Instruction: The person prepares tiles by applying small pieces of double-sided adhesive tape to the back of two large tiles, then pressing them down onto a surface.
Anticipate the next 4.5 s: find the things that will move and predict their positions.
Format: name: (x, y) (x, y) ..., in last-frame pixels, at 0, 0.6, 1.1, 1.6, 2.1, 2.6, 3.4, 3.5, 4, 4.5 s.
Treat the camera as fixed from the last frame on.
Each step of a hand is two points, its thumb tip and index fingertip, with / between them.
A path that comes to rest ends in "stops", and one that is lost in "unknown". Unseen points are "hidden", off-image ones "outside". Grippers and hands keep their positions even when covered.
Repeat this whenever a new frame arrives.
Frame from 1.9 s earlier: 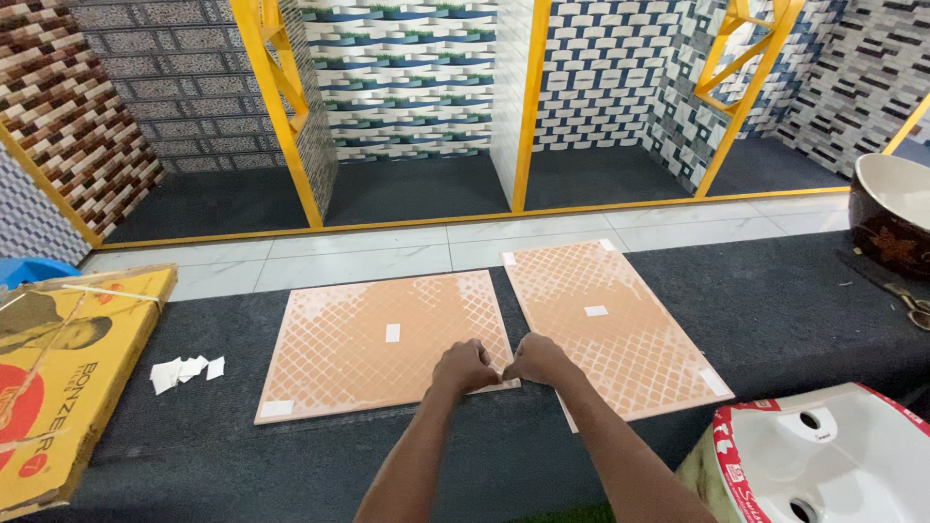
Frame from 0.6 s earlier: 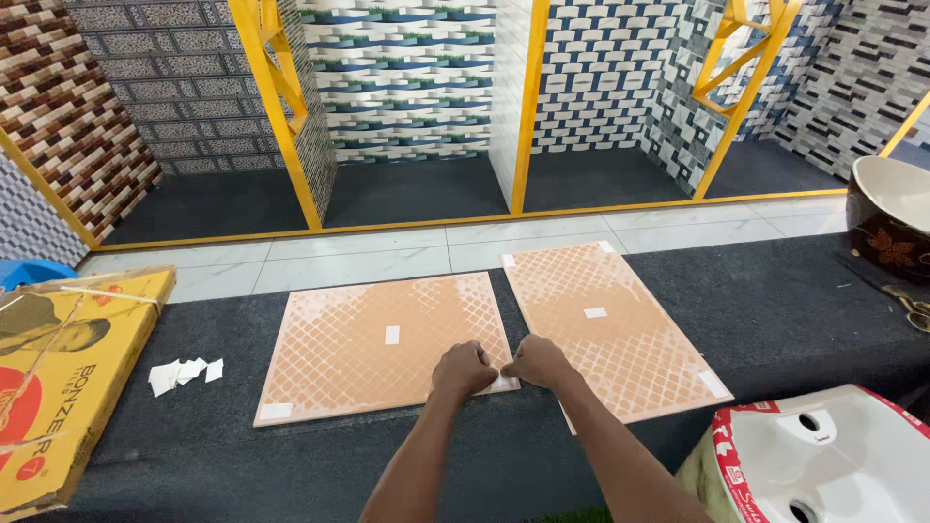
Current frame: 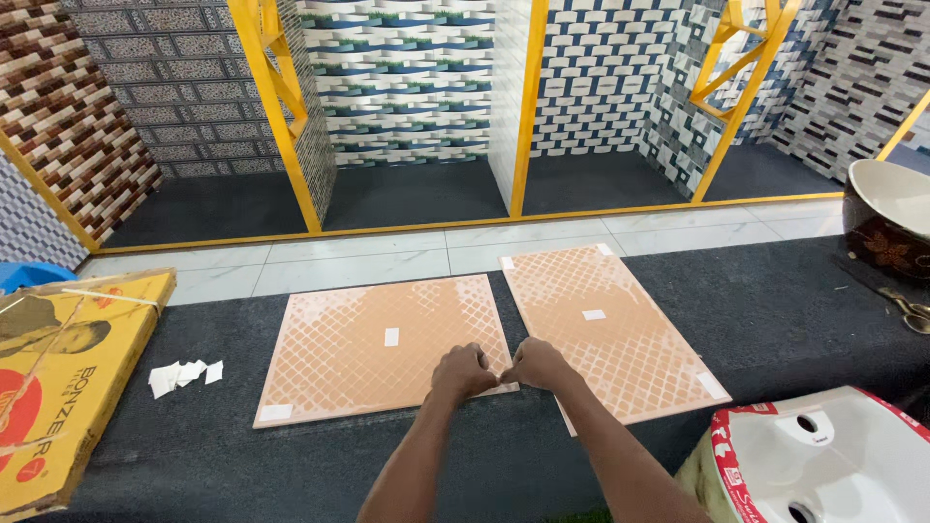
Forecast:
peach ceramic tile with lattice back: (388, 347) (388, 347) (388, 347) (388, 347) (388, 347) (390, 341) (400, 334) (402, 333) (398, 338) (398, 340)
left hand: (498, 383)/(485, 370) (489, 383)/(487, 370) (490, 379)/(486, 372) (491, 379)/(485, 372) (491, 385)/(486, 370) (439, 360)/(426, 341) (414, 352)/(393, 331) (412, 349)/(393, 328) (400, 356)/(389, 328) (426, 354)/(401, 332)
right hand: (504, 376)/(516, 381) (515, 374)/(523, 380) (510, 369)/(523, 378) (505, 374)/(516, 378) (506, 373)/(526, 377) (449, 366)/(459, 338) (419, 364)/(428, 336) (414, 362)/(427, 336) (399, 371)/(421, 340) (430, 354)/(432, 335)

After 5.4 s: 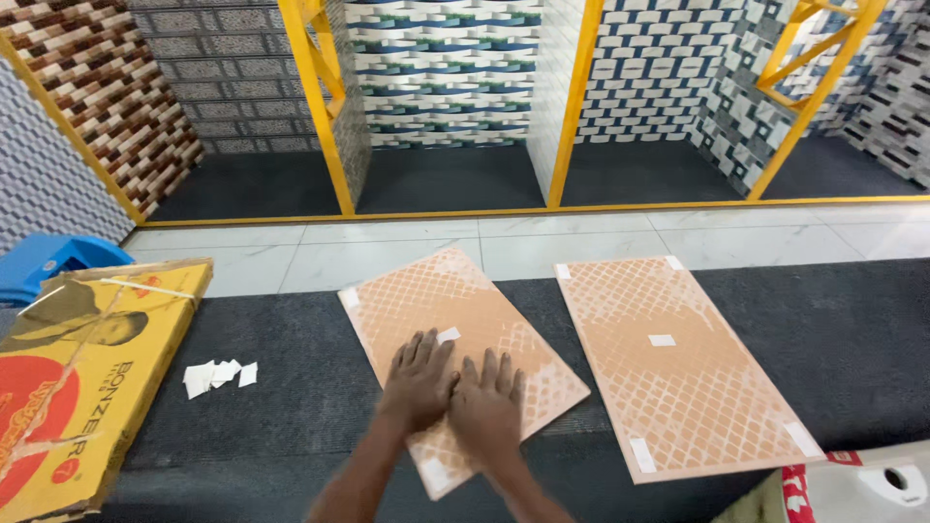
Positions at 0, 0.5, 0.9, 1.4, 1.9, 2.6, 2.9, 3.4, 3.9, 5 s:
peach ceramic tile with lattice back: (450, 349) (457, 348) (451, 349) (433, 349) (435, 350) (425, 356) (423, 353) (431, 353) (440, 349) (452, 354)
left hand: (454, 372)/(449, 341) (475, 370)/(448, 340) (462, 374)/(444, 343) (429, 377)/(417, 346) (456, 374)/(430, 346) (422, 385)/(417, 350) (479, 388)/(419, 350) (443, 379)/(425, 350) (437, 376)/(431, 348) (440, 373)/(432, 345)
right hand: (458, 387)/(469, 358) (474, 372)/(478, 356) (471, 380)/(478, 347) (440, 390)/(455, 355) (464, 373)/(461, 348) (421, 402)/(438, 368) (447, 362)/(448, 356) (444, 360)/(444, 332) (446, 366)/(450, 338) (445, 372)/(459, 345)

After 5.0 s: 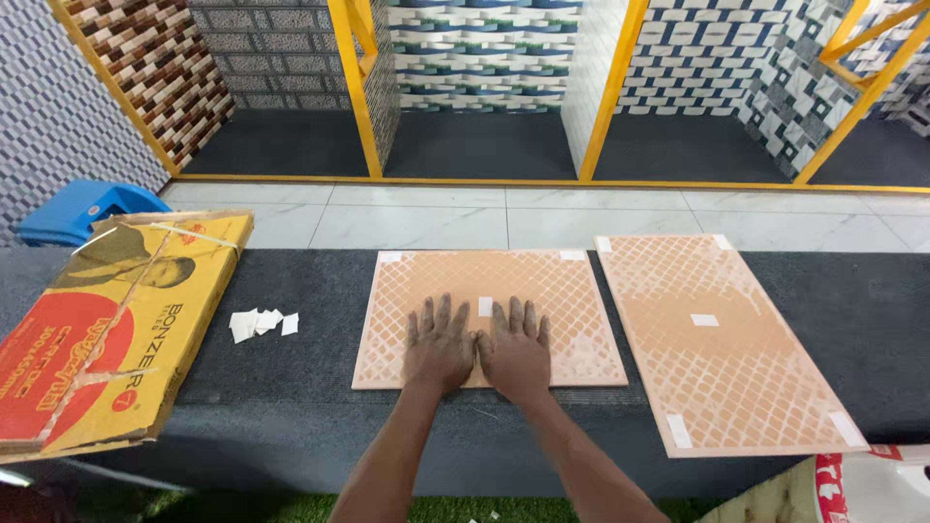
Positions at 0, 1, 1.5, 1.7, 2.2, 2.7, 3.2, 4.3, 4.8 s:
small white double-sided tape piece: hidden hidden hidden hidden hidden hidden (284, 321) (304, 324) (367, 328)
left hand: (474, 333)/(466, 306) (475, 342)/(466, 314) (444, 339)/(437, 307) (389, 338)/(385, 305) (278, 344)/(286, 325) (274, 344)/(275, 325) (286, 340)/(266, 317) (293, 331)/(296, 325) (358, 337)/(365, 328)
right hand: (480, 332)/(493, 308) (479, 342)/(497, 315) (446, 332)/(458, 304) (391, 332)/(400, 303) (300, 337)/(306, 311) (291, 331)/(300, 320) (296, 317)/(298, 324) (306, 314)/(314, 318) (364, 322)/(374, 319)

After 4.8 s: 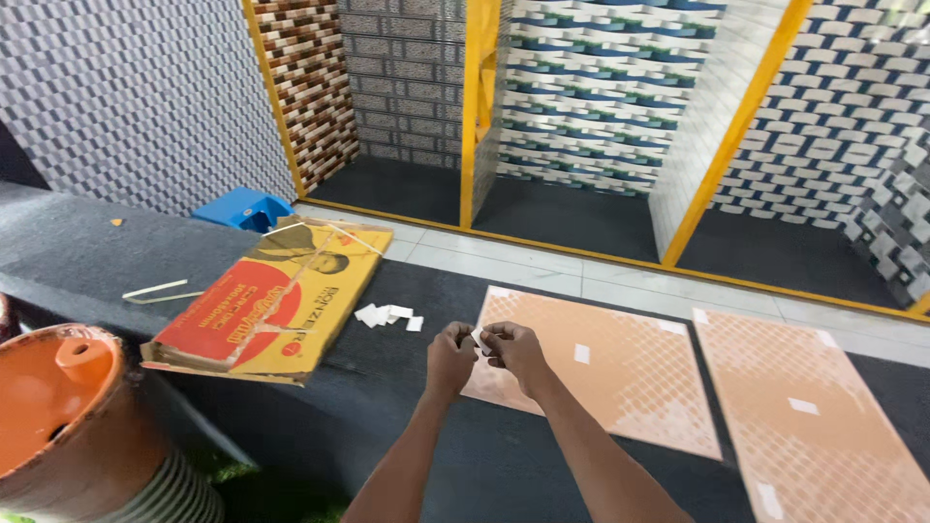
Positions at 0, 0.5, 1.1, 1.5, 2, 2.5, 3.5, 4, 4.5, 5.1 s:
small white double-sided tape piece: (478, 338) (582, 352) (613, 362) (592, 362) (576, 363) (579, 366) (591, 372) (590, 376) (587, 373) (597, 375)
left hand: (471, 344)/(477, 338) (570, 349)/(569, 353) (604, 365)/(603, 365) (586, 364)/(586, 366) (572, 363)/(571, 364) (576, 363)/(571, 367) (588, 370)/(578, 375) (590, 373)/(581, 378) (577, 374)/(573, 380) (575, 376)/(575, 384)
right hand: (478, 333)/(483, 333) (574, 357)/(574, 352) (615, 361)/(611, 355) (591, 355)/(588, 353) (573, 355)/(574, 355) (584, 363)/(578, 361) (596, 368)/(591, 374) (600, 369)/(595, 378) (599, 371)/(594, 376) (609, 374)/(599, 380)

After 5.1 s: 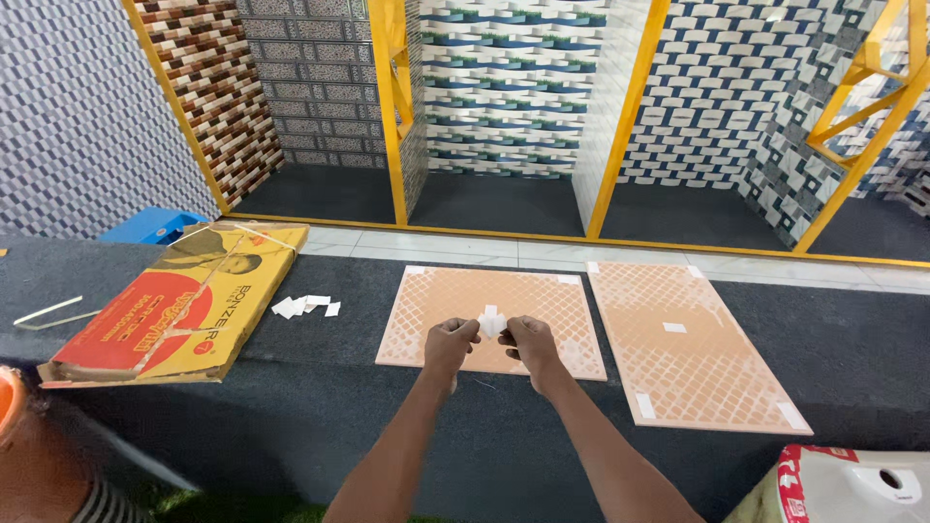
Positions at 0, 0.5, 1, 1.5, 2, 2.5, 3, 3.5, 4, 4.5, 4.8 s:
small white double-sided tape piece: (497, 325) (443, 324) (362, 335) (336, 342) (343, 348) (424, 332) (526, 331) (584, 349) (600, 357) stops
white tape backing paper: (484, 324) (425, 326) (341, 342) (301, 378) (331, 522) hidden hidden hidden hidden hidden hidden
left hand: (476, 329)/(478, 337) (420, 334)/(420, 343) (340, 351)/(339, 355) (293, 383)/(298, 387) (330, 335)/(355, 360) (423, 315)/(433, 341) (523, 319)/(519, 340) (581, 347)/(572, 362) (590, 357)/(577, 365) (592, 360)/(574, 359) (596, 363)/(580, 355)
right hand: (507, 323)/(500, 331) (456, 325)/(447, 332) (373, 333)/(368, 343) (356, 337)/(349, 347) (361, 345)/(359, 355) (440, 327)/(436, 335) (531, 325)/(532, 326) (586, 348)/(590, 345) (597, 354)/(601, 350) (602, 360)/(603, 351) (594, 372)/(598, 352)

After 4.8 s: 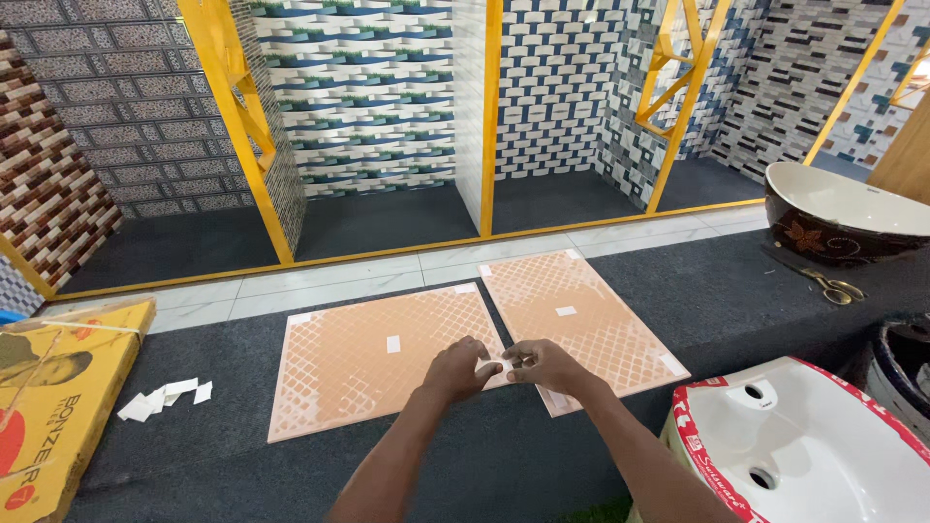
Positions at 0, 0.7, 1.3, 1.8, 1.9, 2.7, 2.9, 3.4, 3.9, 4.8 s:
left hand: (501, 368)/(486, 362) (504, 368)/(491, 362) (487, 374)/(481, 373) (485, 373)/(480, 371) (486, 374)/(480, 372) (491, 375)/(482, 373) stops
right hand: (500, 378)/(501, 356) (508, 381)/(506, 365) (509, 387)/(508, 369) (509, 385)/(507, 369) (509, 386)/(509, 370) (507, 369)/(510, 355) (506, 359)/(511, 356) (495, 379)/(512, 366) (502, 377)/(512, 367) (500, 384)/(512, 369)

